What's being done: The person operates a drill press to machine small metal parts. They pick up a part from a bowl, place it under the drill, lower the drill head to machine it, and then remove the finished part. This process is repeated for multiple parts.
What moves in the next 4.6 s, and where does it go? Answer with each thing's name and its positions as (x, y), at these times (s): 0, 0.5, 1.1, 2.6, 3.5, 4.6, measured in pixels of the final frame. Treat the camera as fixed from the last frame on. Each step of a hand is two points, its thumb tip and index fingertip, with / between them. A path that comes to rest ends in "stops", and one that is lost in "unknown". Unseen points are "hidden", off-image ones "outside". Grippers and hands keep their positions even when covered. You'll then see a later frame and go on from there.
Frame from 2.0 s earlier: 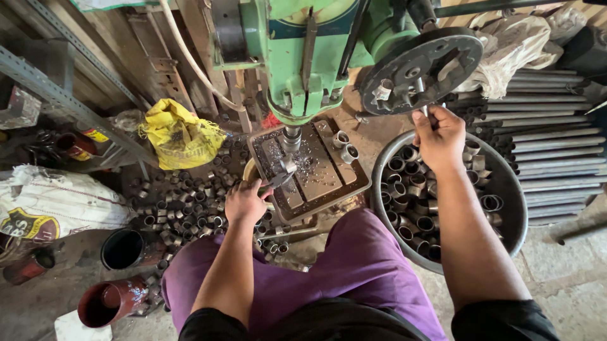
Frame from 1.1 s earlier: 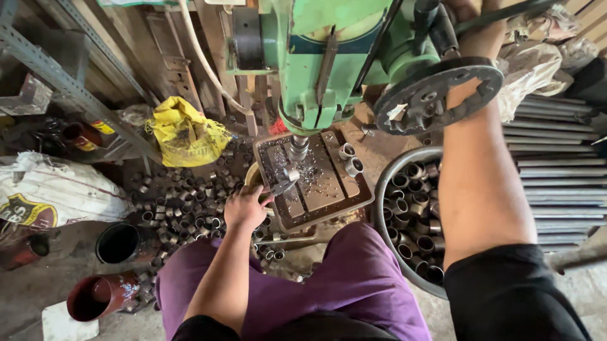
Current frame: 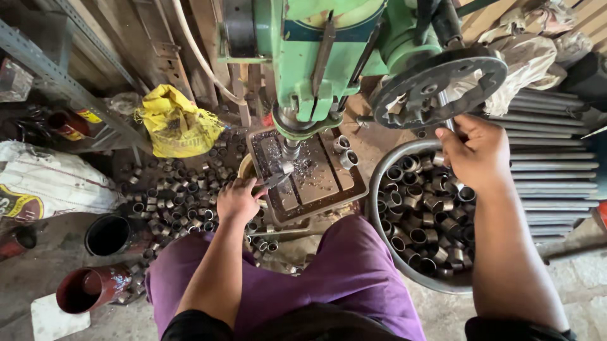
metal pliers with red handles: (273, 181) (275, 181) (263, 178) (317, 204) (303, 206) (274, 180)
drill press feed lever with black knob: (450, 121) (444, 110) (489, 109) (507, 90) (507, 90) (467, 124)
short steel sleeve: (287, 168) (289, 167) (274, 165) hidden hidden hidden
short steel sleeve: hidden hidden hidden (352, 190) (323, 190) (287, 167)
left hand: (266, 190)/(254, 179) (267, 190)/(257, 183) (250, 193)/(241, 181) (288, 221)/(298, 212) (284, 215)/(282, 207) (266, 188)/(258, 179)
right hand: (438, 132)/(437, 125) (444, 131)/(446, 130) (521, 172)/(584, 145) (358, 190)/(361, 182) (341, 187)/(345, 174) (458, 140)/(459, 136)

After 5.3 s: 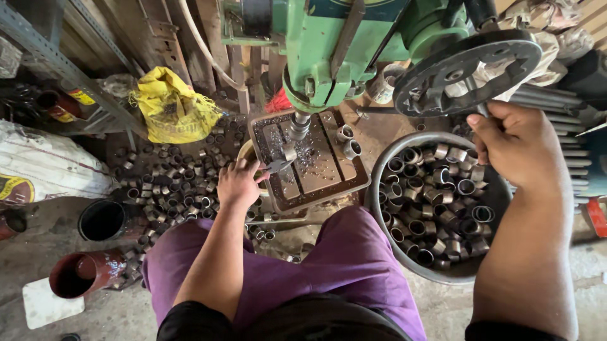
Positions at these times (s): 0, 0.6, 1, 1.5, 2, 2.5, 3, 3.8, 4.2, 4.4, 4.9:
drill press feed lever with black knob: (481, 106) (458, 113) (476, 108) (454, 113) (453, 115) (450, 116) (447, 116) (501, 31) (531, 63) (483, 123) (466, 114)
right hand: (468, 118)/(471, 132) (446, 118)/(449, 132) (464, 119)/(466, 132) (445, 117)/(443, 123) (441, 117)/(440, 120) (438, 117)/(437, 121) (435, 114)/(433, 121) (473, 39)/(459, 41) (537, 35)/(518, 32) (466, 132)/(471, 102) (457, 129)/(452, 125)

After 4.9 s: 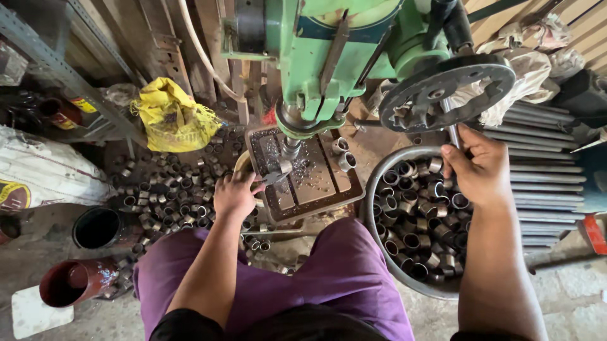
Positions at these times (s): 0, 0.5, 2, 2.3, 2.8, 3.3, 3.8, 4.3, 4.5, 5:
metal pliers with red handles: (271, 178) (274, 176) (199, 193) (207, 185) (308, 205) (305, 210) (276, 185) (271, 177) stops
drill press feed lever with black knob: (453, 133) (436, 131) (519, 117) (519, 117) (519, 117) (519, 117) (519, 117) (511, 122) (485, 120) (468, 131)
short steel sleeve: hidden hidden hidden (447, 188) (345, 188) (327, 203) (290, 175) (284, 164) stops
left hand: (264, 185)/(254, 177) (266, 185)/(257, 177) (208, 205)/(193, 197) (207, 202)/(200, 186) (278, 232)/(294, 219) (285, 234)/(290, 224) (257, 197)/(256, 188) (262, 187)/(253, 179) stops
right hand: (444, 146)/(440, 143) (422, 140)/(422, 136) (424, 184)/(435, 189) (432, 181)/(442, 183) (352, 197)/(352, 198) (337, 213)/(339, 209) (355, 194)/(357, 181) (536, 121)/(555, 101) (491, 133)/(501, 118) (463, 144)/(469, 129)

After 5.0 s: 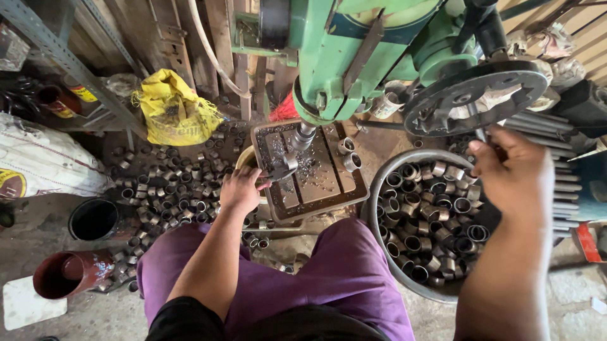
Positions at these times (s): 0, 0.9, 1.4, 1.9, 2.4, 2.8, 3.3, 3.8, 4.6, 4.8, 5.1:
drill press feed lever with black knob: (480, 133) (459, 136) (458, 132) (449, 127) (446, 125) (444, 124) (434, 132) (494, 29) (466, 122) (462, 125) (444, 125)
right hand: (475, 145)/(480, 131) (449, 142)/(452, 134) (447, 136)/(448, 136) (440, 129)/(442, 126) (437, 129)/(439, 125) (436, 126)/(437, 126) (459, 100)/(444, 93) (484, 20)/outside (455, 129)/(458, 143) (454, 132)/(455, 140) (434, 132)/(439, 124)

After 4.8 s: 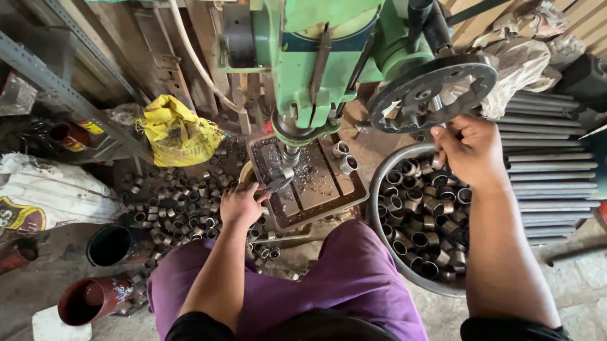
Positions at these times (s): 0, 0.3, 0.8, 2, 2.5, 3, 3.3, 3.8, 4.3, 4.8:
metal pliers with red handles: (276, 185) (277, 186) (274, 184) (233, 201) (325, 226) (320, 229) (318, 230) (317, 224) (278, 193) (274, 190)
drill press feed lever with black knob: (441, 123) (425, 124) (510, 113) (498, 114) (498, 114) (498, 114) (498, 114) (498, 114) (498, 114) (465, 127)
short steel sleeve: hidden hidden hidden (388, 203) (361, 209) (346, 216) (344, 217) (341, 211) (291, 179) (288, 176)
left hand: (268, 195)/(257, 186) (268, 197)/(260, 190) (263, 199)/(255, 187) (222, 231)/(223, 217) (299, 250)/(306, 244) (303, 254)/(313, 252) (303, 256)/(312, 256) (299, 248)/(304, 246) (268, 201)/(255, 196) (267, 199)/(256, 192)
right hand: (435, 131)/(437, 138) (417, 132)/(421, 124) (487, 153)/(568, 127) (391, 202)/(391, 200) (371, 216)/(372, 193) (360, 223)/(351, 204) (358, 225)/(349, 207) (350, 217)/(343, 197) (434, 183)/(434, 170) (455, 142)/(461, 132)

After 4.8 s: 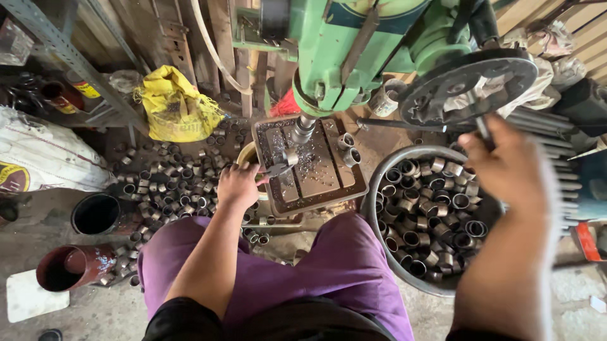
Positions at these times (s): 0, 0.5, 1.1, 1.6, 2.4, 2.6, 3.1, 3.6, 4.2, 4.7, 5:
drill press feed lever with black knob: (481, 123) (459, 129) (455, 128) (455, 127) (454, 124) (432, 135) (492, 8) (468, 132) (455, 133) (523, 129) (455, 133)
right hand: (468, 138)/(475, 129) (443, 135)/(442, 138) (449, 131)/(442, 137) (446, 129)/(441, 134) (444, 123)/(436, 130) (444, 105)/(429, 110) (537, 23)/(499, 16) (453, 133)/(447, 129) (445, 128)/(446, 123) (509, 154)/(563, 137) (526, 162)/outside

